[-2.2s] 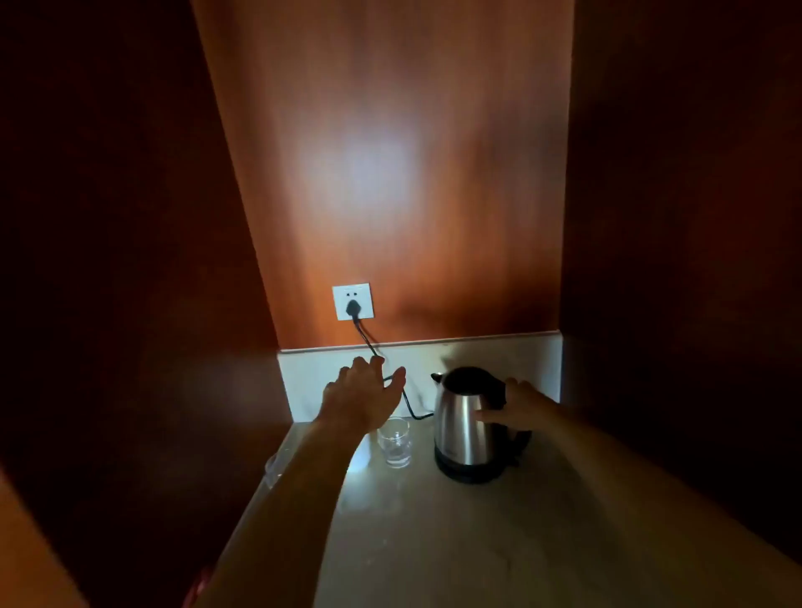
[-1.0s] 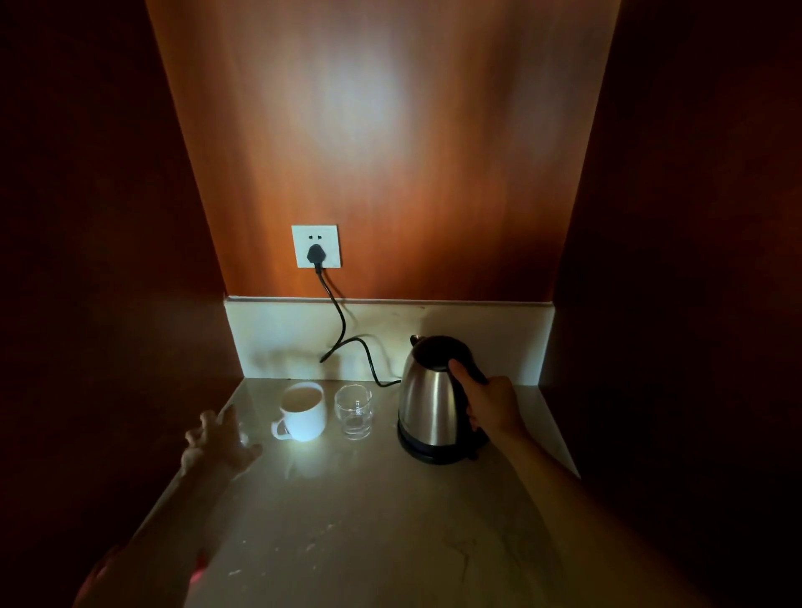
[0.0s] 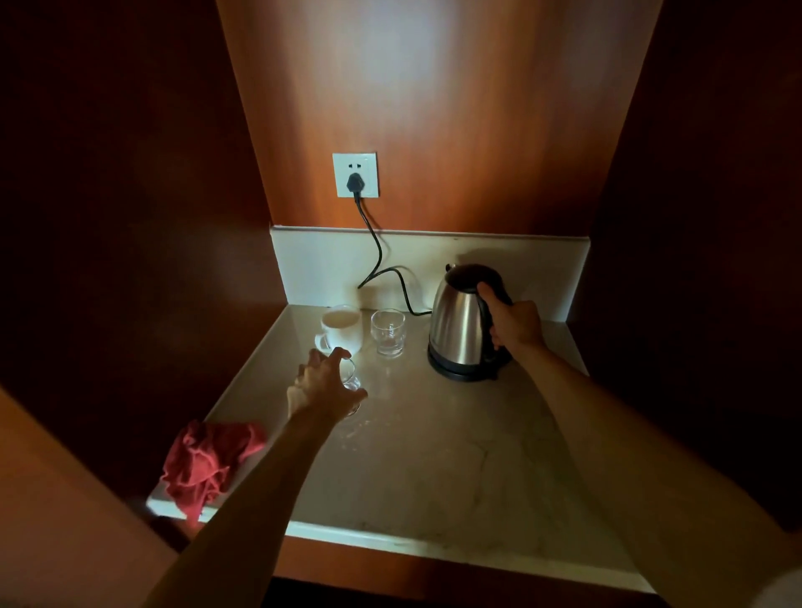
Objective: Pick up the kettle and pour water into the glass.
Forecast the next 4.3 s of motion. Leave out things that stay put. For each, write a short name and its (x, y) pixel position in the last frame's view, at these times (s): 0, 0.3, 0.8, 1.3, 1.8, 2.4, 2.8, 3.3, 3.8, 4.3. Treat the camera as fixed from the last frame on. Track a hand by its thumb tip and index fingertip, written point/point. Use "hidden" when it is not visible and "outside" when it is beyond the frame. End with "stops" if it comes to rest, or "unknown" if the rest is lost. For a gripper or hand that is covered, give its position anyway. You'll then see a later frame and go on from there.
stainless steel electric kettle: (467, 323) (468, 322) (465, 323) (455, 319) (427, 372) (425, 390) (423, 389) (423, 385) (420, 379) (419, 374)
clear drinking glass: (340, 380) (341, 382) (347, 391) (343, 391) (335, 396) (328, 395) (325, 396) stops
left hand: (364, 394)/(348, 355) (365, 396)/(347, 356) (372, 409)/(344, 371) (369, 416)/(346, 372) (365, 418)/(345, 373) (363, 419)/(344, 372) stops
right hand: (477, 286)/(489, 318) (479, 286)/(489, 320) (479, 286)/(489, 320) (477, 273)/(492, 309) (428, 300)/(455, 333) (392, 319)/(441, 335) (384, 319)/(434, 332) (378, 316)/(427, 330) (369, 314)/(416, 323) (363, 315)/(413, 320)

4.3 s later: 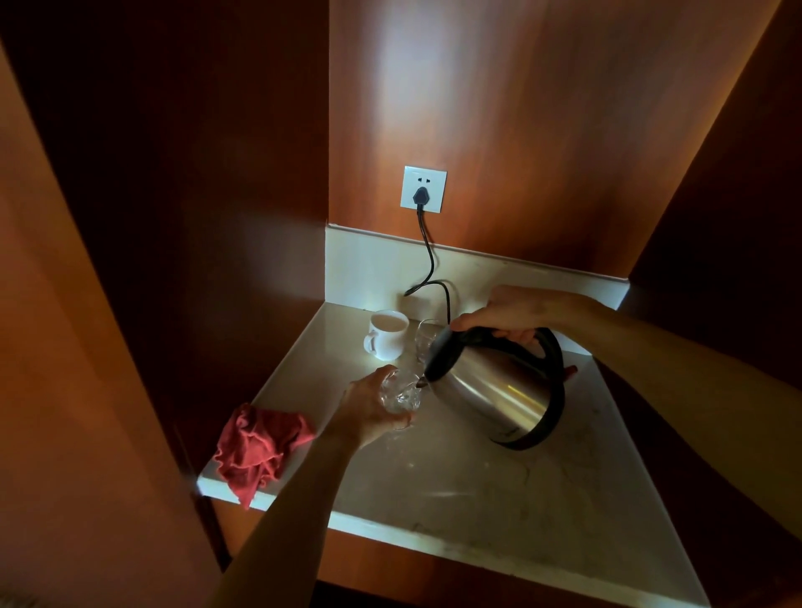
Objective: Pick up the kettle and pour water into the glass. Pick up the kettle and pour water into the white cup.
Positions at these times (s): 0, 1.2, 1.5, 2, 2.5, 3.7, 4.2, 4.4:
stainless steel electric kettle: (495, 385) (492, 378) (492, 378) (495, 389) (497, 398) (511, 343) (517, 345) (517, 345)
right hand: (448, 322)/(491, 333) (437, 323)/(482, 330) (436, 324)/(483, 329) (449, 325)/(488, 341) (466, 332)/(508, 354) (548, 304)/(550, 338) (553, 307)/(554, 344) (549, 307)/(552, 344)

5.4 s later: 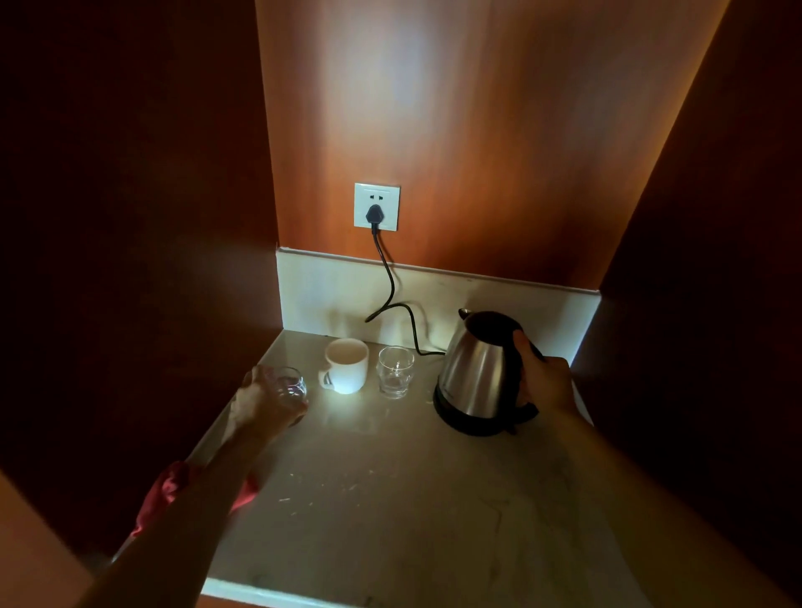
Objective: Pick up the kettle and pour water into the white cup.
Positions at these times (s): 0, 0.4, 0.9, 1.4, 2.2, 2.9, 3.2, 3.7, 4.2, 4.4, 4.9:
stainless steel electric kettle: (480, 372) (480, 373) (481, 371) (481, 370) (484, 374) (485, 374) (484, 374) (497, 374) (508, 446) (515, 454) (509, 455)
white ceramic mug: (347, 365) (347, 365) (349, 364) (349, 365) (396, 436) (396, 438) stops
left hand: (307, 405)/(271, 376) (306, 400)/(265, 371) (360, 375)/(328, 346) (371, 368)/(337, 339) (421, 452)/(397, 395) (421, 467)/(384, 404) (424, 468)/(394, 411) (422, 473)/(394, 412) stops
right hand: (512, 334)/(519, 369) (511, 334)/(514, 371) (511, 332)/(516, 368) (512, 334)/(517, 371) (514, 335)/(517, 372) (515, 335)/(520, 374) (514, 336)/(517, 371) (531, 321)/(546, 358) (501, 361)/(550, 394) (484, 372)/(538, 395) (468, 376)/(522, 394)

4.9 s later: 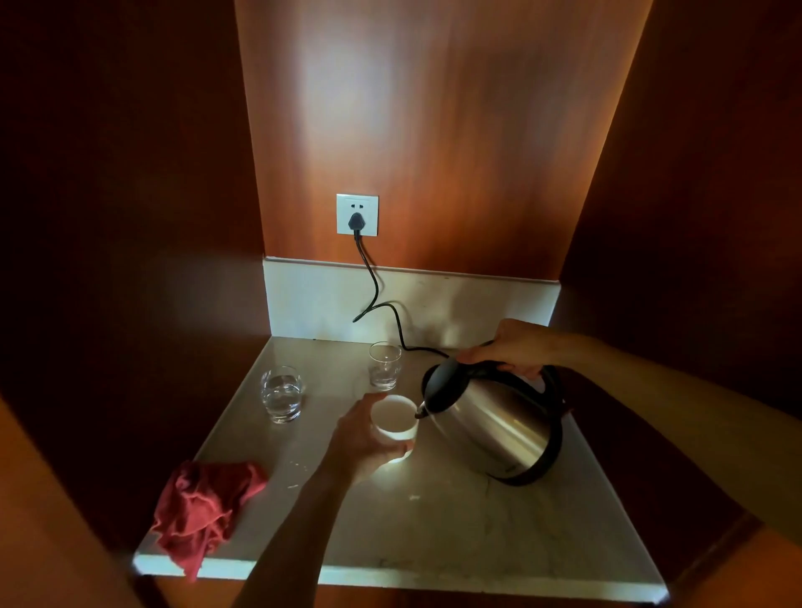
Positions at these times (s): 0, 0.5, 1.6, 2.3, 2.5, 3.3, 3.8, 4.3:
stainless steel electric kettle: (494, 419) (493, 415) (489, 408) (488, 405) (487, 404) (484, 402) stops
right hand: (454, 355)/(501, 367) (448, 355)/(494, 362) (436, 355)/(484, 351) (431, 358)/(477, 350) (431, 358)/(475, 350) (425, 361)/(469, 350) stops

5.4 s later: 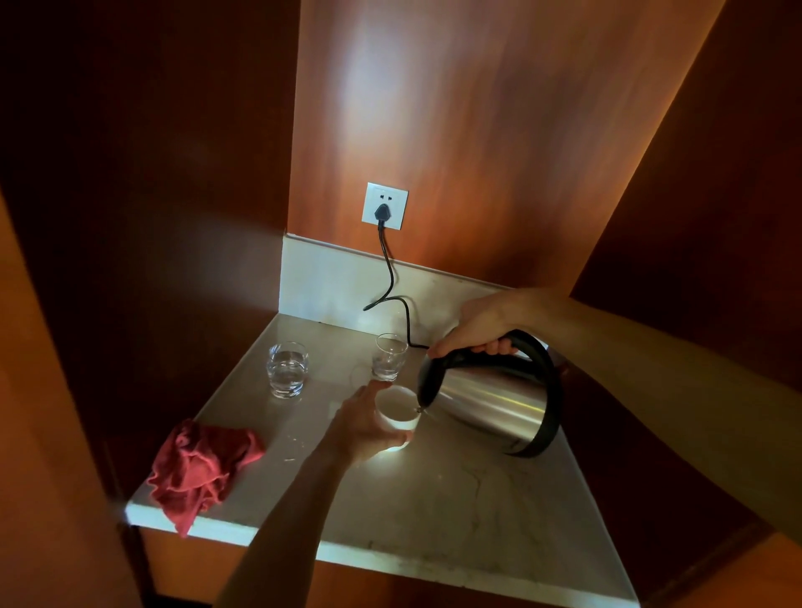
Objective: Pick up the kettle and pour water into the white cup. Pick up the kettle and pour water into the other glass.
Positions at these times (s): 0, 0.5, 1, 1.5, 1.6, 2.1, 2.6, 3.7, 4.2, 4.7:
stainless steel electric kettle: (490, 395) (488, 394) (489, 395) (488, 393) (489, 395) (498, 422) (470, 357) stops
white ceramic mug: (397, 414) (397, 414) (397, 414) (397, 414) (397, 414) (398, 414) (398, 413) (388, 397) (355, 360) (352, 360)
left hand: (413, 441)/(398, 391) (413, 441)/(395, 389) (414, 440)/(398, 390) (412, 441)/(398, 391) (413, 441)/(397, 391) (417, 440)/(395, 388) (415, 440)/(397, 387) (408, 417)/(382, 373) (376, 368)/(340, 335) (374, 368)/(340, 337)
right hand: (430, 354)/(471, 346) (426, 355)/(468, 346) (423, 356)/(464, 351) (423, 354)/(468, 347) (426, 355)/(471, 348) (486, 345)/(526, 369) (496, 315)/(502, 350) (509, 330)/(513, 363) (507, 329)/(507, 362) (507, 329)/(514, 363)

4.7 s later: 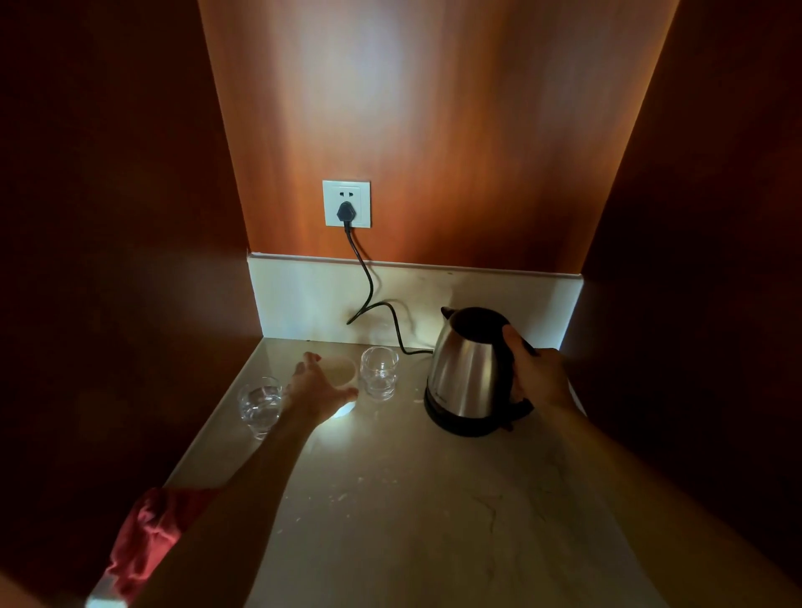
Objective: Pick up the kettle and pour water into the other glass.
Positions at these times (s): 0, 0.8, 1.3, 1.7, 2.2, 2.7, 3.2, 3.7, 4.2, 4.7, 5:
stainless steel electric kettle: (470, 371) (474, 370) (475, 374) (474, 375) (472, 374) (463, 395) (466, 460) (466, 446) (458, 431) (453, 423) (449, 419)
clear drinking glass: (380, 374) (384, 364) (384, 410) (377, 447) (375, 446) (370, 451) stops
left hand: (359, 392)/(318, 362) (404, 378)/(373, 349) (406, 436)/(374, 389) (399, 467)/(364, 418) (400, 469)/(363, 424) (391, 487)/(368, 430) (385, 492)/(370, 431) (383, 493)/(371, 434) (384, 493)/(369, 436) (385, 493)/(369, 426) (386, 490)/(370, 426)
right hand: (503, 328)/(517, 369) (504, 329)/(517, 369) (506, 328)/(510, 363) (507, 328)/(509, 366) (501, 326)/(505, 363) (471, 303)/(511, 347) (412, 367)/(470, 381) (400, 378)/(460, 377) (379, 384)/(438, 372) (371, 389)/(430, 367) (365, 387)/(423, 365)

